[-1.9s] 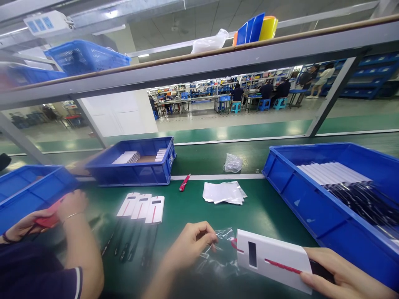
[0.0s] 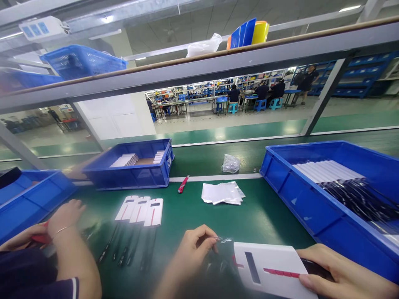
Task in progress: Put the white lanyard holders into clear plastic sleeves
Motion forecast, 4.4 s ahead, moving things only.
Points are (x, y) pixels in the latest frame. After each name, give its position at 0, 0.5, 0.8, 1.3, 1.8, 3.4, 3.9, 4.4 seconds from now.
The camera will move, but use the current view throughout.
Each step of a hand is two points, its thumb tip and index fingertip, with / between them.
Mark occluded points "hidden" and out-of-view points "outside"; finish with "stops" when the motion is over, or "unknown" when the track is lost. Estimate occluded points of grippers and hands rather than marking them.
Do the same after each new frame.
white lanyard holder with red stripe: (273, 270) (274, 267) (274, 269) (273, 269) (272, 268) (259, 254) (253, 253) (257, 252)
clear plastic sleeve: (221, 261) (221, 263) (221, 264) (221, 262) (224, 265) (209, 252) (203, 247) (211, 236)
left hand: (216, 238)/(220, 247) (218, 242)/(221, 251) (218, 242)/(222, 252) (219, 244)/(223, 238) (219, 246)/(235, 243) (249, 281)/(240, 230) (253, 286)/(242, 223) (249, 270)/(232, 210)
right hand: (301, 275)/(283, 257) (299, 278)/(281, 266) (299, 282)/(284, 271) (299, 275)/(282, 265) (296, 273)/(279, 260) unknown

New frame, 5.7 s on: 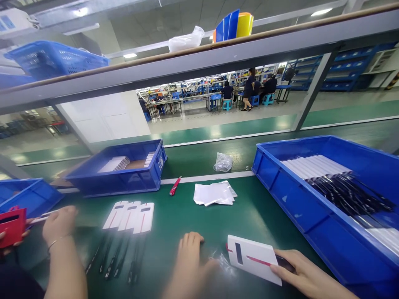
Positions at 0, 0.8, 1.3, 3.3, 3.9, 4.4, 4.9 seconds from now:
white lanyard holder with red stripe: (253, 259) (259, 237) (231, 235) (262, 274) stops
clear plastic sleeve: (221, 263) (229, 263) (234, 271) (215, 268) (219, 275) (215, 266) (215, 268)
left hand: (214, 260)/(206, 242) (218, 258)/(211, 253) (226, 261)/(223, 245) (220, 278)/(208, 267) (224, 284)/(213, 272) (220, 273)/(210, 266) (216, 272)/(211, 264)
right hand: (270, 263)/(262, 253) (271, 247)/(261, 251) (244, 245)/(230, 244) (284, 277)/(276, 263) (281, 277)/(267, 267) (281, 276)/(266, 264) (280, 278)/(270, 269)

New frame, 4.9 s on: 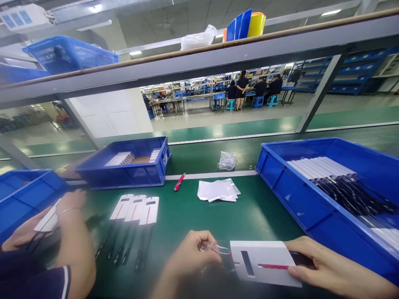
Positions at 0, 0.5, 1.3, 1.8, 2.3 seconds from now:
white lanyard holder with red stripe: (264, 263) (266, 272) (259, 261) (252, 255) (230, 243)
clear plastic sleeve: (221, 257) (222, 262) (218, 255) (214, 246) (202, 244)
left hand: (222, 262)/(216, 254) (227, 268)/(220, 258) (228, 270)/(224, 254) (229, 259)/(225, 231) (220, 265)/(210, 223)
right hand: (284, 267)/(274, 261) (285, 274)/(273, 265) (278, 266)/(265, 260) (270, 257)/(262, 250) unknown

